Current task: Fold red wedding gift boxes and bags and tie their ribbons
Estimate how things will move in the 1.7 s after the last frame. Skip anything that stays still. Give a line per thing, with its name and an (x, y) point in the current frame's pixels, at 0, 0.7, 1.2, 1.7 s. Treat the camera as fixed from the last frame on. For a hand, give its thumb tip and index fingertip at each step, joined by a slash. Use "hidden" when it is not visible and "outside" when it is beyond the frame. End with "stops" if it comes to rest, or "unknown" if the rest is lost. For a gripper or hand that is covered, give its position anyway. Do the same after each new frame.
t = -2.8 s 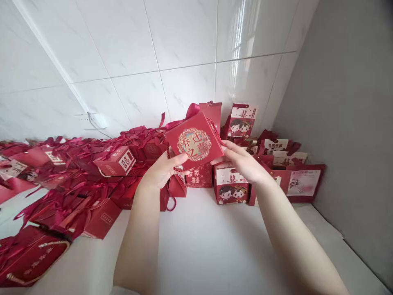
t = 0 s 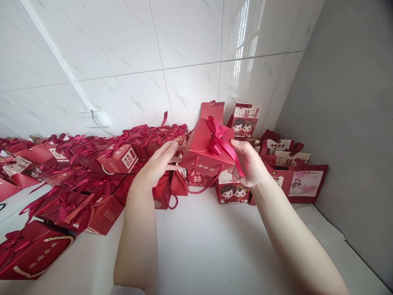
red gift box with round gold emblem and ribbon bow: (209, 149) (197, 155) (206, 151) (207, 152)
left hand: (175, 143)/(183, 139) (176, 139)/(189, 142) (178, 137)/(201, 148) (194, 157)/(200, 153)
right hand: (229, 140)/(216, 143) (230, 138)/(216, 142) (219, 150)/(212, 142) unknown

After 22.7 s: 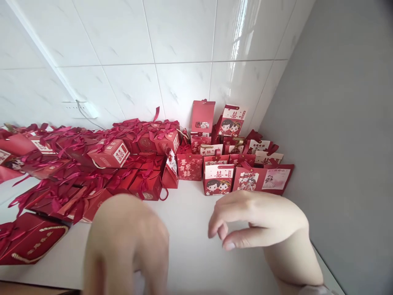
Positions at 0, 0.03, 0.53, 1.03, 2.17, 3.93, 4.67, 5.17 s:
small red hexagonal box with white label and ribbon: (167, 140) (167, 140) (167, 139) (171, 134) hidden (191, 201) (192, 199) (194, 203)
left hand: outside outside (176, 135)/(154, 127) (175, 130)/(158, 117) unknown
right hand: (225, 252)/(214, 242) (220, 245)/(208, 234) (211, 181)/(208, 181) (213, 183)/(212, 183) (222, 187)/(220, 187) unknown

